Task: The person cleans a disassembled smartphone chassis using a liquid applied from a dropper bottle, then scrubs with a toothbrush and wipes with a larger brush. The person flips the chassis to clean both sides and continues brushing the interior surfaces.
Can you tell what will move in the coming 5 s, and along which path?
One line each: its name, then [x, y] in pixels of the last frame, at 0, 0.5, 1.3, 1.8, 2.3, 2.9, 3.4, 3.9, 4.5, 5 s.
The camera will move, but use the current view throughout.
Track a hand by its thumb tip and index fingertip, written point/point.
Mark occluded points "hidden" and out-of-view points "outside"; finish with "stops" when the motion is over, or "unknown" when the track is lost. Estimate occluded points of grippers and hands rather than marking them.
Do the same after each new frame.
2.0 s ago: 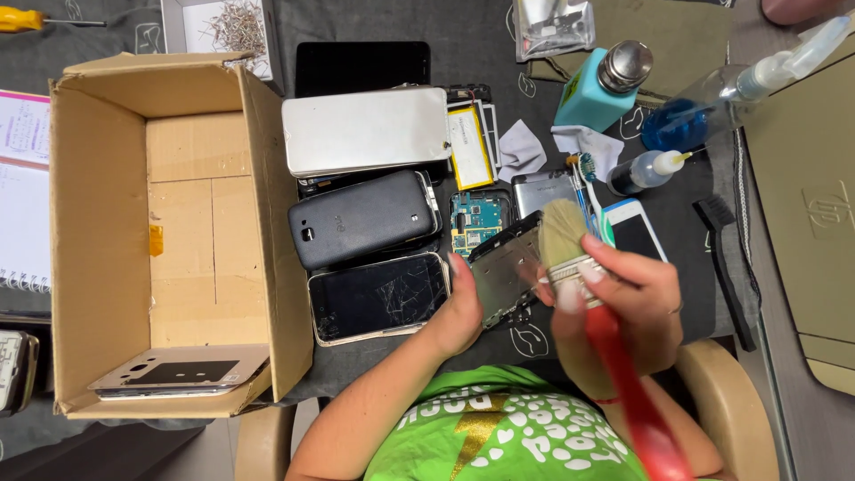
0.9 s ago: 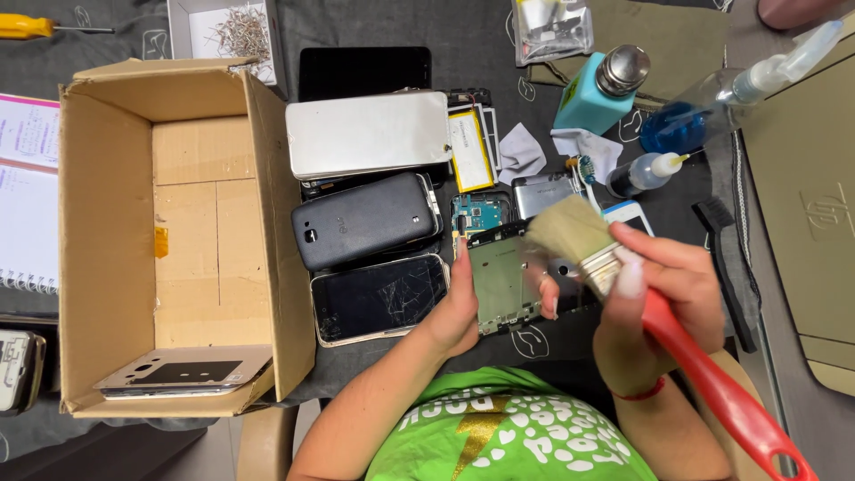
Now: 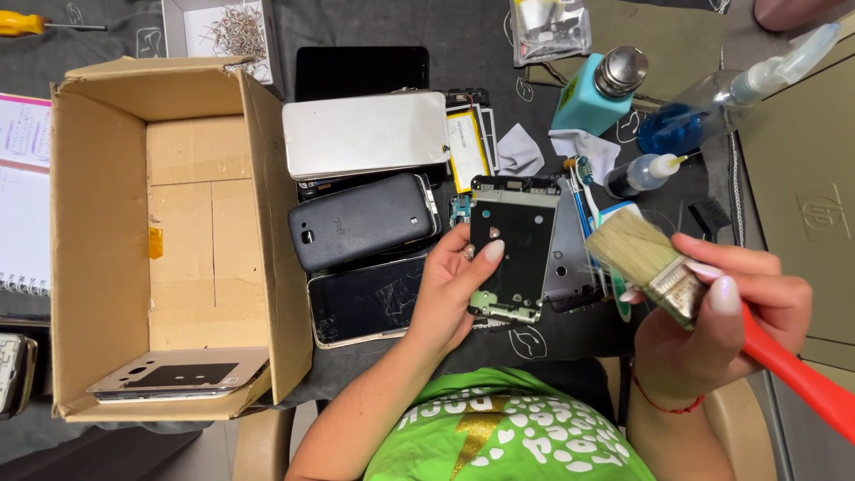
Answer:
red-handled paintbrush: [748, 337] [632, 348] [626, 336] [639, 326] [640, 323] [566, 370] [579, 361] [619, 337] [566, 364] [615, 336]
black flat smartphone chassis: [512, 249] [520, 232] [531, 232] [530, 235] [523, 232] [500, 215] [508, 218] [511, 222] [491, 208] [482, 202]
left hand: [497, 249]/[497, 238] [488, 241]/[500, 211] [490, 249]/[498, 222] [494, 244]/[504, 217] [488, 244]/[495, 214] [471, 247]/[480, 225] [472, 247]/[481, 226] [476, 243]/[485, 219] [462, 237]/[469, 209] [451, 241]/[455, 217]
right hand: [723, 284]/[710, 286] [542, 304]/[543, 313] [560, 301]/[568, 286] [576, 274]/[579, 288] [585, 262]/[584, 273] [507, 324]/[511, 325] [519, 310]/[526, 308] [553, 266]/[578, 284] [515, 311]/[525, 318] [567, 279]/[566, 298]

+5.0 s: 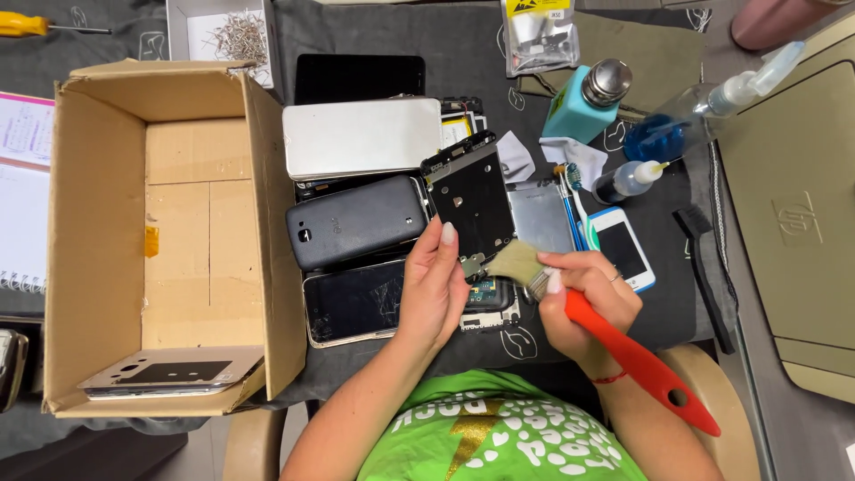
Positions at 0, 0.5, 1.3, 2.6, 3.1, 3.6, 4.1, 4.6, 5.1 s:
red-handled paintbrush: [598, 329] [592, 341] [582, 310] [611, 342] [581, 329] [602, 309] [653, 298] [688, 264] [648, 310]
black flat smartphone chassis: [473, 204] [467, 203] [475, 207] [464, 200] [465, 200] [482, 214] [528, 235] [533, 247] [535, 254]
left hand: [443, 242]/[447, 218] [443, 244]/[445, 221] [448, 253]/[453, 230] [436, 234]/[442, 209] [439, 249]/[442, 231] [453, 250]/[457, 226] [504, 283]/[494, 233] [523, 285]/[521, 239] [521, 282]/[519, 242]
right hand: [554, 275]/[552, 293] [547, 279]/[548, 293] [521, 284]/[523, 303] [574, 272]/[583, 284] [512, 298]/[517, 309] [535, 271]/[545, 286] [606, 237]/[606, 258] [662, 204]/[654, 221] [611, 265]/[598, 260]

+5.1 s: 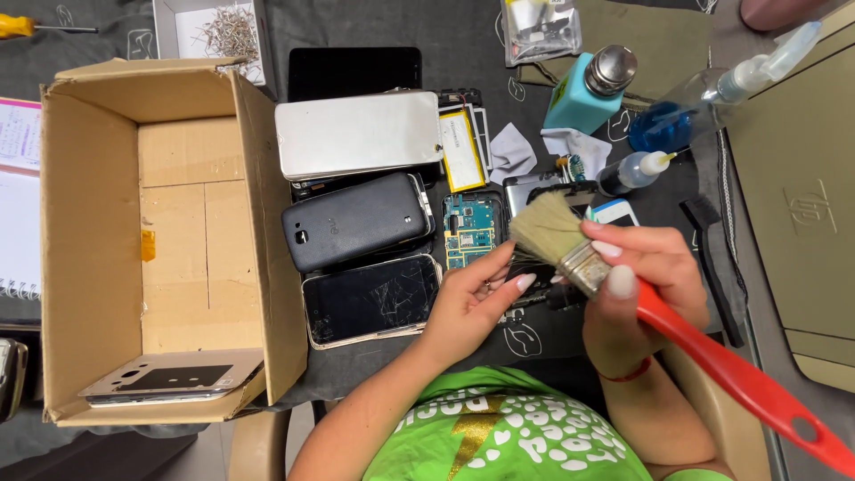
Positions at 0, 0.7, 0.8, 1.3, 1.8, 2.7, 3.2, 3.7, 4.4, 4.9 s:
red-handled paintbrush: [661, 318] [706, 311] [702, 325] [700, 324] [678, 348] [714, 294] [682, 323] [739, 309] [617, 349] [644, 338]
black flat smartphone chassis: [541, 254] [550, 259] [548, 264] [550, 270] [570, 240] [540, 248] [542, 254] [538, 249] [510, 249] [516, 256]
left hand: [527, 283]/[524, 241] [528, 290]/[543, 249] [532, 292]/[548, 253] [531, 291]/[538, 263] [523, 290]/[536, 275] [522, 281]/[525, 240] [523, 283]/[531, 240] [527, 282]/[519, 227] [489, 257]/[490, 207] [500, 268]/[506, 213]
right hand: [622, 271]/[607, 264] [682, 255]/[654, 246] [680, 277]/[651, 266] [684, 288]/[647, 275] [659, 333]/[626, 296] [696, 234]/[679, 237] [651, 256]/[650, 269] [708, 269]/[697, 265] [560, 305]/[571, 296] [613, 318]/[593, 303]

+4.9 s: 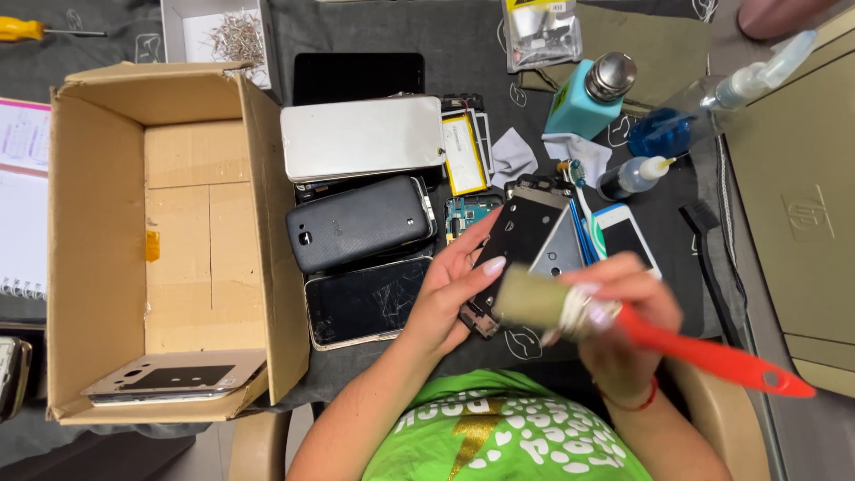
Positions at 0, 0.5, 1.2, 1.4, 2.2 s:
red-handled paintbrush: [641, 334] [746, 292] [680, 319] [658, 327] [681, 342]
black flat smartphone chassis: [516, 254] [539, 260] [532, 258] [519, 261] [524, 248]
left hand: [499, 266]/[506, 211] [527, 285]/[511, 241] [522, 271]/[519, 267] [507, 268]/[516, 266] [508, 268]/[490, 270]
right hand: [611, 315]/[591, 300] [723, 236]/[692, 232] [648, 259]/[651, 255] [628, 268]/[632, 262] [665, 308]/[636, 285]

